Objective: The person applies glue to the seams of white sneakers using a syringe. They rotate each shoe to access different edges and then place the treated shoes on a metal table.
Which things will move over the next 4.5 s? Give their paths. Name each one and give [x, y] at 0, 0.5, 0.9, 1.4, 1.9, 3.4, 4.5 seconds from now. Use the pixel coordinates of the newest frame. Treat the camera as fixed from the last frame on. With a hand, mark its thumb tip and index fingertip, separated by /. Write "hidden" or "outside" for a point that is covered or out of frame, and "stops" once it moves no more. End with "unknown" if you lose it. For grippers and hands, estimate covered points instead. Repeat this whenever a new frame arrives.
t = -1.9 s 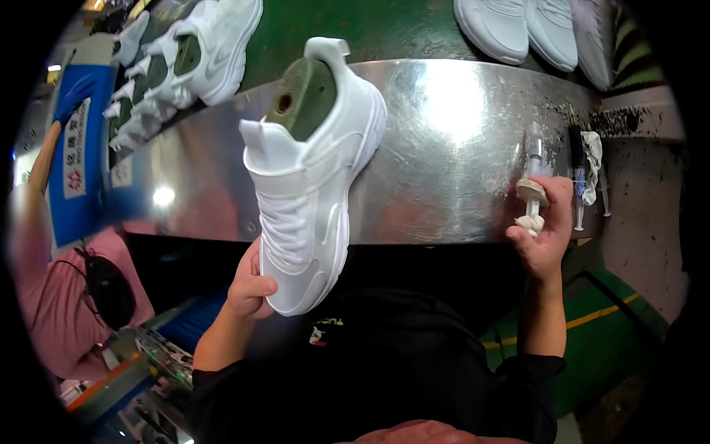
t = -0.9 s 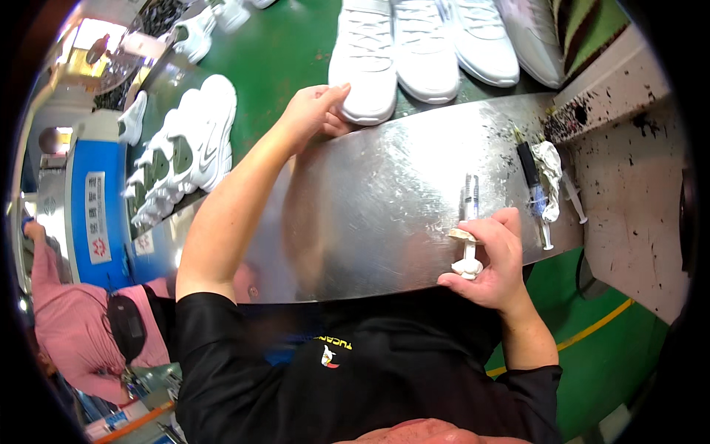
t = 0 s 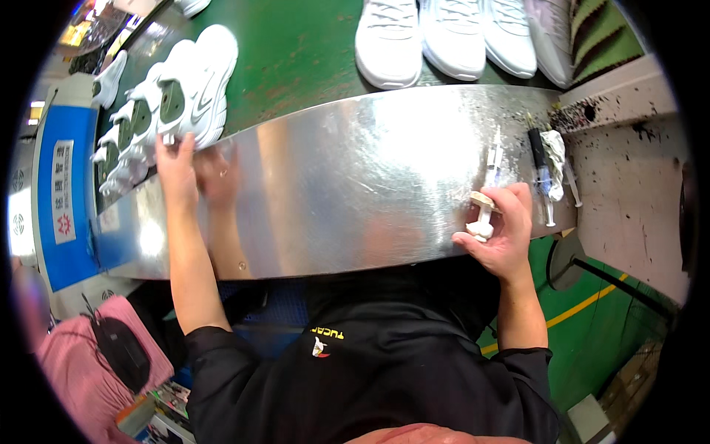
clear glue syringe with padded plunger: [490, 183] [491, 192] [501, 236] [507, 244] [389, 240] [363, 233] [405, 252]
white sneaker on green last: [202, 89] [224, 113] [292, 171] [335, 156] [287, 221] [286, 217] [293, 205]
left hand: [191, 134]/[173, 122] [186, 160]/[165, 122] [223, 184]/[216, 147] [273, 78]/[278, 65] [232, 217]/[220, 121] [221, 204]/[229, 127] [202, 149]/[243, 121]
right hand: [455, 234]/[486, 190] [456, 242]/[486, 201] [473, 286]/[498, 232] [509, 315]/[518, 232] unknown

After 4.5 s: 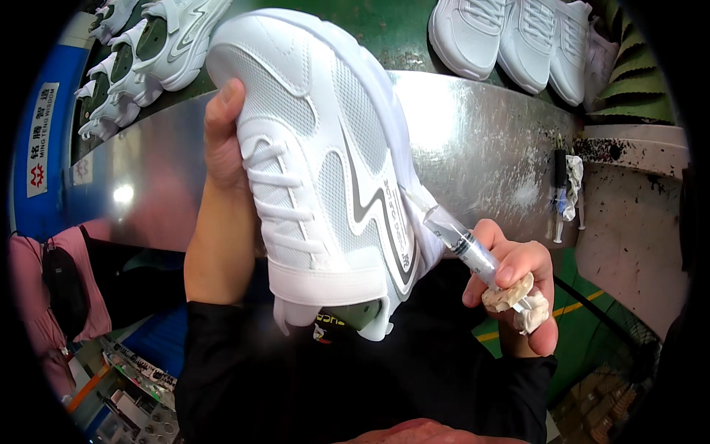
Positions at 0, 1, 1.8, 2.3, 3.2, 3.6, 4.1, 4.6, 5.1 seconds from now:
clear glue syringe with padded plunger: [472, 253] [460, 285] [433, 270] [420, 291] [503, 378] [516, 364] [493, 350] [527, 334] [523, 267]
white sneaker on green last: [327, 178] [303, 196] [317, 228] [330, 227] [386, 229] [417, 221] [434, 206] [397, 212] [377, 216]
left hand: [220, 86]/[280, 62] [202, 116]/[240, 98] [252, 314]/[266, 264] [312, 333]/[341, 276] [410, 316]/[440, 278] [455, 288]/[478, 256] [478, 278]/[498, 251] [439, 309]/[468, 273] unknown
right hand: [551, 366]/[497, 277] [497, 370]/[472, 307] [437, 362]/[436, 294] [434, 390]/[428, 323] outside/[501, 412] outside/[502, 395] [458, 379]/[470, 373] [468, 384]/[509, 355] [520, 345]/[530, 273]

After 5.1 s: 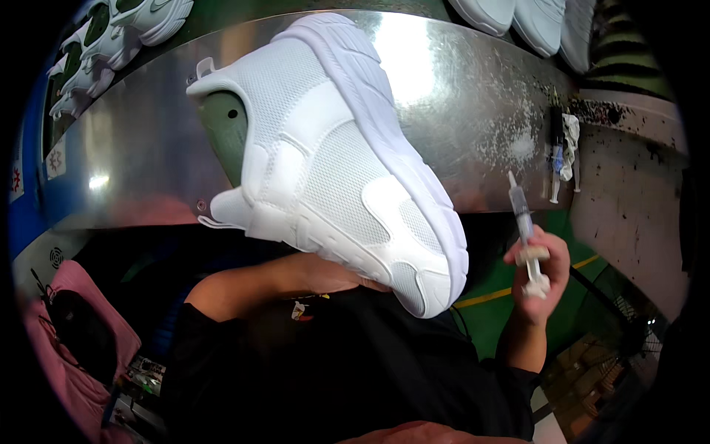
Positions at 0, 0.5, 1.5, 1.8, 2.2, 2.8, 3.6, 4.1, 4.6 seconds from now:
clear glue syringe with padded plunger: [526, 228] [464, 215] [487, 221] [538, 144] [516, 148] [507, 154] [508, 164] [526, 214] [617, 173]
white sneaker on green last: [358, 169] [343, 174] [347, 174] [304, 147] outside outside stops
white sneaker on green last: [159, 18] [159, 18] [159, 18] [159, 18] [159, 18] [159, 18] [242, 63] [300, 59] [237, 103]
right hand: [527, 315]/[532, 235] [572, 350]/[497, 242] [564, 378]/[531, 245] [533, 209]/[536, 147] [480, 198]/[510, 152] [469, 206]/[502, 159] [468, 221]/[501, 175] [509, 263]/[524, 207] unknown

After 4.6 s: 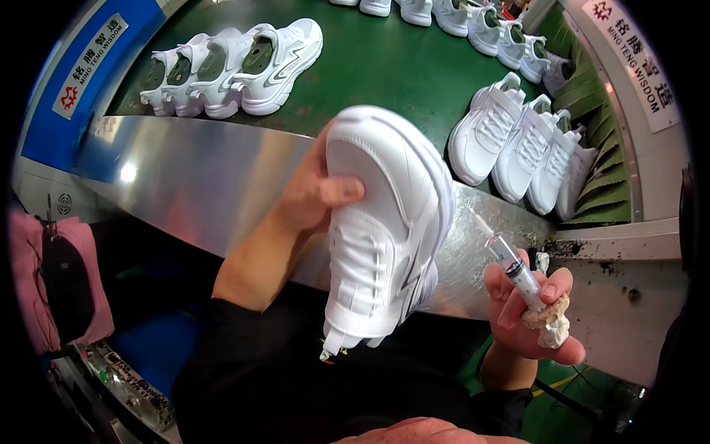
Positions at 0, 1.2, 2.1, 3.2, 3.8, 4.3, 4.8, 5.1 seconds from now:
clear glue syringe with padded plunger: [520, 277] [496, 257] [456, 265] [434, 318] [421, 301] [416, 298] [409, 308] [404, 316]
white sneaker on green last: [383, 228] [379, 236] [356, 218] [322, 229] [282, 230] [307, 256] [320, 260] [320, 259]
left hand: [361, 191]/[376, 125] [352, 222]/[363, 129] [310, 144]/[350, 137] [291, 124]/[333, 129] [203, 207]/[220, 192] [259, 318]/[270, 283] [291, 348]/[312, 305] [300, 355]/[324, 318]
right hand: [581, 367]/[544, 295] [584, 355]/[533, 282] [522, 348]/[475, 281] [477, 383]/[448, 334] [426, 370]/[423, 317] [409, 368]/[417, 314] [407, 385]/[411, 330] [406, 393]/[406, 338]

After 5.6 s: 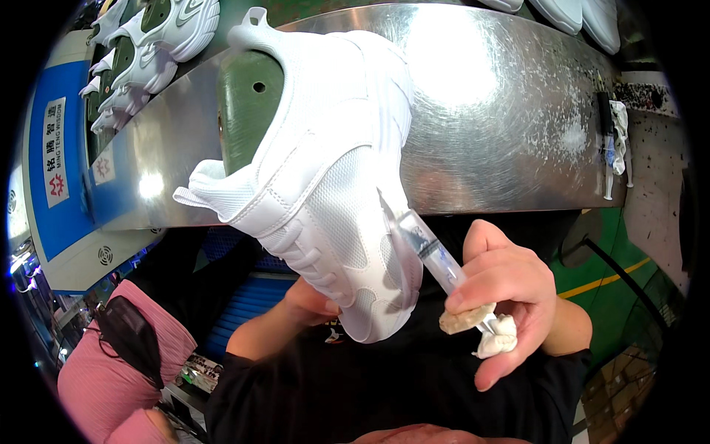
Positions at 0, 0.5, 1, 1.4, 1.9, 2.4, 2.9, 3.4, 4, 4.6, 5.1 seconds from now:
clear glue syringe with padded plunger: [438, 261] [514, 347] [559, 357] [548, 338] [548, 331] [576, 214] [577, 219] [530, 267] [525, 265] [600, 238] [563, 128]
white sneaker on green last: [322, 183] [350, 188] [428, 176] [446, 155] [423, 123] [367, 180] [368, 174] [362, 173] [364, 178] [367, 174] [353, 24]
left hand: [341, 310]/[382, 242] [391, 305]/[416, 263] [466, 272]/[503, 236] [506, 238]/[531, 199] [512, 227]/[542, 200] [428, 279]/[457, 232] [427, 280]/[455, 249] [425, 307]/[453, 281] [436, 314]/[461, 286] [431, 300]/[449, 266] [269, 151]/[291, 107]
right hand: [471, 391]/[449, 307] outside/[517, 392] outside/[545, 403] [500, 397]/[522, 375] [499, 367]/[520, 362] [523, 283]/[565, 227] [565, 291]/[584, 215] [611, 411]/[559, 315] [601, 417]/[547, 313] [624, 400]/[629, 284] [531, 185]/[556, 132]

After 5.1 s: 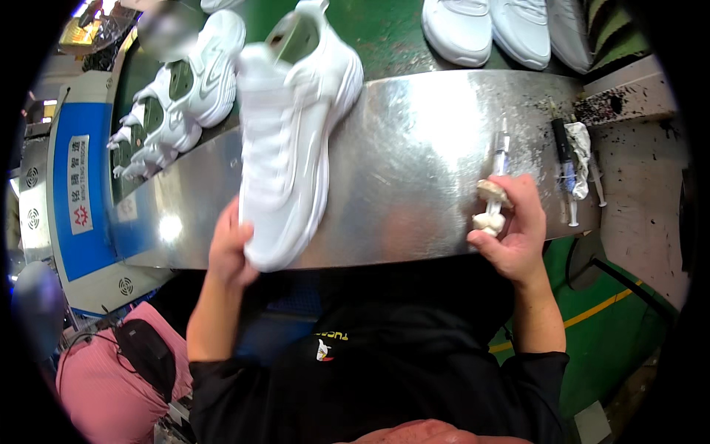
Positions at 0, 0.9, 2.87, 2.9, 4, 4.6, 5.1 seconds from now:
clear glue syringe with padded plunger: [498, 175] [489, 181] [248, 230] [238, 230] [339, 230] [371, 221] [396, 245]
white sneaker on green last: [294, 133] [403, 1] stops
white sneaker on green last: [211, 69] [219, 57] [97, 282] [101, 282] [121, 252] [202, 214] [251, 202]
left hand: [252, 227]/[272, 186] [217, 93]/[191, 78] [223, 241]/[227, 127] [221, 248]/[235, 127] [220, 204]/[219, 119] [212, 178]/[244, 127] [189, 159]/[234, 122]
right hand: [467, 235]/[492, 181] [457, 239]/[484, 193] unknown

